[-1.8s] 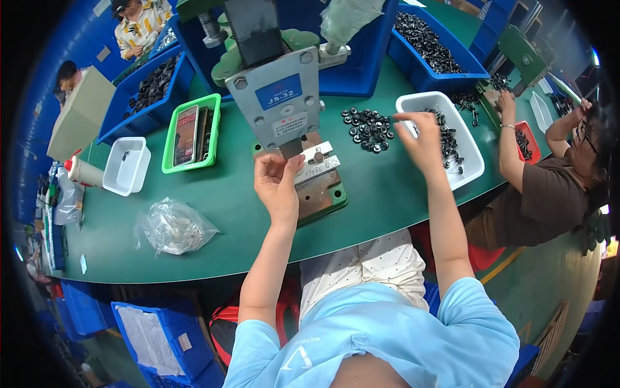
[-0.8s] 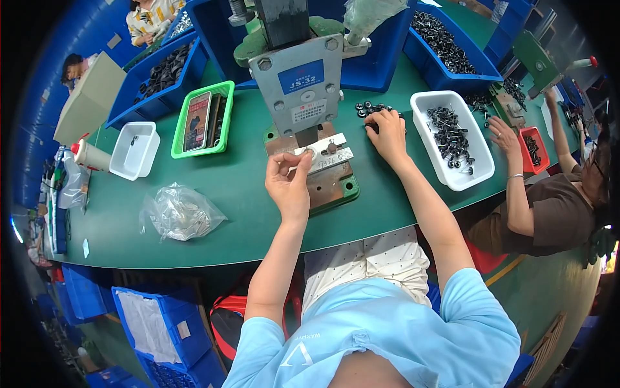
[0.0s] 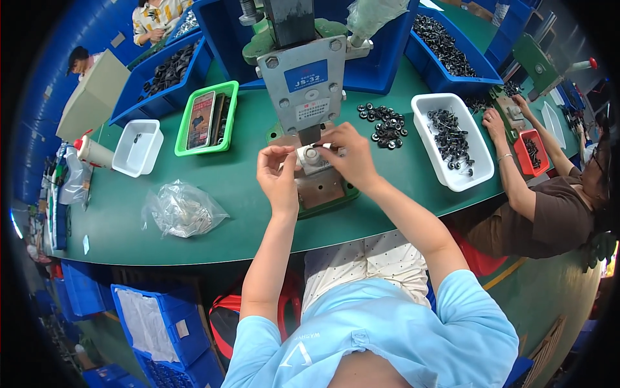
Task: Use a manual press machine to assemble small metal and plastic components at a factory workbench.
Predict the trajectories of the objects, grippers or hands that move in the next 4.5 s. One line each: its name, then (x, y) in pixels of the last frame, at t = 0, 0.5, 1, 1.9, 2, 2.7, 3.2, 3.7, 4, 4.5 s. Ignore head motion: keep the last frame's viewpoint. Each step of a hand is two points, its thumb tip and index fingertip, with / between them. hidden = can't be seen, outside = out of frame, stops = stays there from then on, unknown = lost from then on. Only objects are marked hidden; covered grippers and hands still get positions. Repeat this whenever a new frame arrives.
plastic-wrapped press lever: (376, 12) (376, 12) (381, 15) (433, 44) (385, 12) (376, 12) (376, 12) (376, 12) (376, 12) outside
round black plastic cap: (318, 146) (310, 151) (311, 152) (310, 151) (310, 151) (365, 143) hidden hidden hidden hidden
round black plastic cap: hidden hidden hidden hidden hidden hidden hidden (379, 124) (309, 150) (307, 151)
left hand: (294, 151)/(284, 149) (314, 154)/(310, 150) (312, 157)/(302, 149) (288, 133)/(300, 141) (267, 128)/(281, 133) (315, 151)/(315, 149) (311, 148)/(287, 126) (281, 164)/(271, 149) (300, 159)/(298, 149) (309, 160)/(303, 155)
right hand: (323, 151)/(318, 142) (367, 115)/(351, 110) unknown

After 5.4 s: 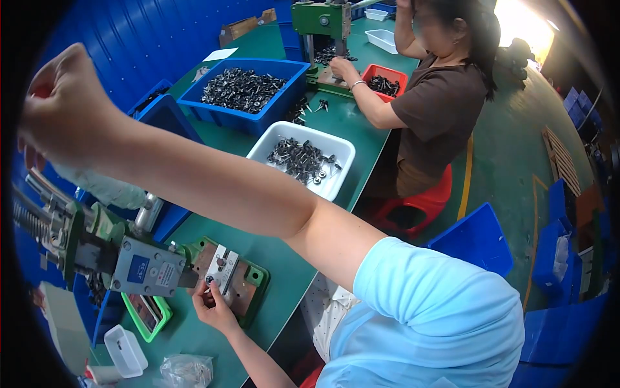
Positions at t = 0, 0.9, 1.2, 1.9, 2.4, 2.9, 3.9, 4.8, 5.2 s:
plastic-wrapped press lever: (97, 182) (95, 262) (139, 271) (125, 288) (124, 183) stops
round black plastic cap: (209, 279) (215, 277) (214, 279) (215, 277) (214, 276) (245, 199) hidden hidden hidden
left hand: (211, 284)/(205, 283) (220, 283)/(213, 283) (218, 282)/(212, 285) (217, 283)/(212, 284) (211, 284)/(209, 282) (211, 287)/(210, 284) outside (212, 375)/(195, 366) (210, 372)/(202, 368)

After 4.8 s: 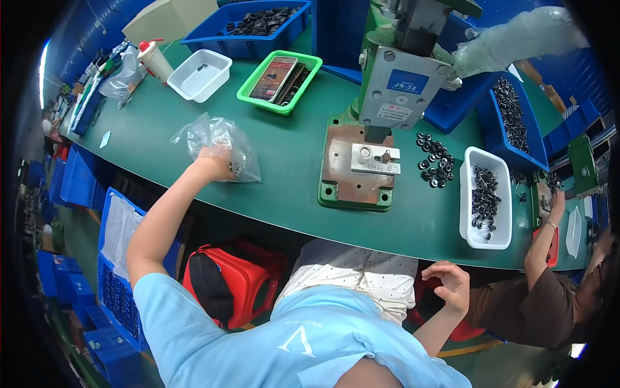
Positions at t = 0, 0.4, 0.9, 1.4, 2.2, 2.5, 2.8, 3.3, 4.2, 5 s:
handful of small metal parts: hidden hidden hidden (218, 151) (234, 174) (357, 151) (362, 145) (356, 135) (352, 137) hidden
left hand: (229, 175)/(230, 154) (230, 172)/(231, 162) (236, 150)/(233, 144) (234, 154)/(230, 148) (242, 176)/(243, 171) (355, 152)/(355, 147) (363, 141)/(365, 136) (364, 141)/(368, 129) (359, 142)/(364, 123) (336, 133)/(343, 121)
right hand: (436, 291)/(434, 268) (429, 279)/(427, 263) (426, 269)/(423, 258) (421, 266)/(419, 256) (411, 251)/(405, 243) (374, 162)/(370, 149) (375, 142)/(370, 134) (375, 139)/(373, 131) (381, 139)/(382, 120) (434, 169)/(432, 159)

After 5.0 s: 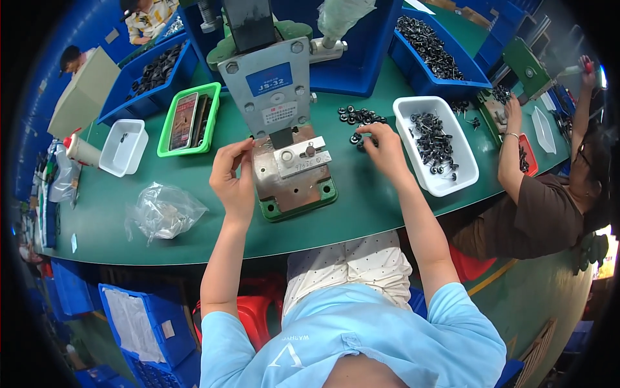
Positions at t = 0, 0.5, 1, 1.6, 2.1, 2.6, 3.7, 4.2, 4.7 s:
round black plastic cap: hidden (356, 139) (286, 155) stops
left hand: (250, 152)/(251, 138) (234, 167)/(231, 158) (249, 174)/(240, 163) (268, 181)/(264, 171) (276, 175)/(284, 158) (273, 174)/(270, 165) (286, 148)/(272, 152) (280, 162)/(273, 165) (290, 157)/(283, 162)
right hand: (368, 137)/(361, 129) (362, 135)/(363, 129) (290, 164)/(290, 148) (293, 159)/(290, 147) (294, 164)/(292, 148) (309, 165)/(304, 143) outside unknown

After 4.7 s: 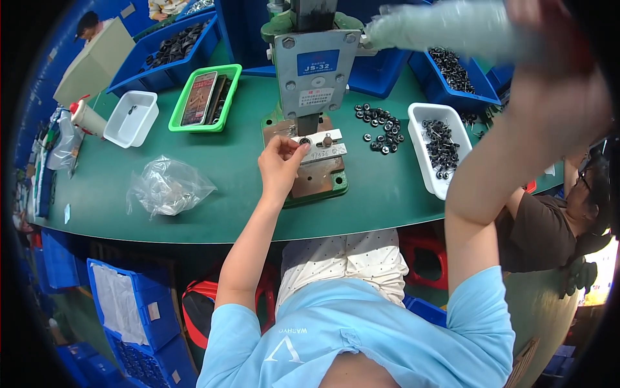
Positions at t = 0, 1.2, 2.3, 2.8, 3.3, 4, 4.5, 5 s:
plastic-wrapped press lever: hidden (399, 7) (399, 7) (399, 7) (411, 44) (423, 107) (403, 4) (399, 11)
round black plastic cap: hidden hidden (366, 137) (305, 142) stops
left hand: (306, 145)/(298, 150) (238, 134)/(243, 131) (300, 141)/(280, 135) (303, 150)/(301, 141) (308, 148)/(295, 140) (327, 161)/(332, 153) (327, 134)/(335, 132) (299, 167)/(297, 168)

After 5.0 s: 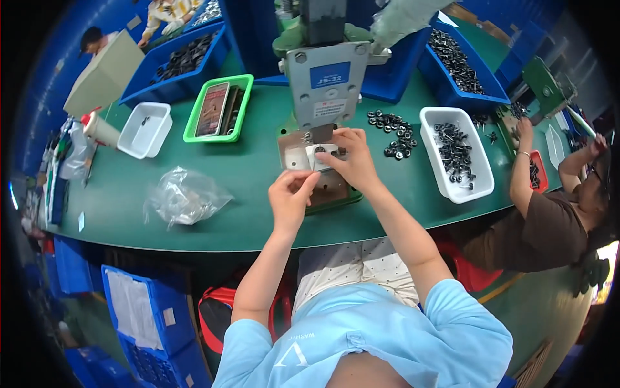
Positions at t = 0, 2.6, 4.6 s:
left hand: (314, 176)/(312, 176) (314, 155)/(306, 145) (292, 135)/(296, 126)

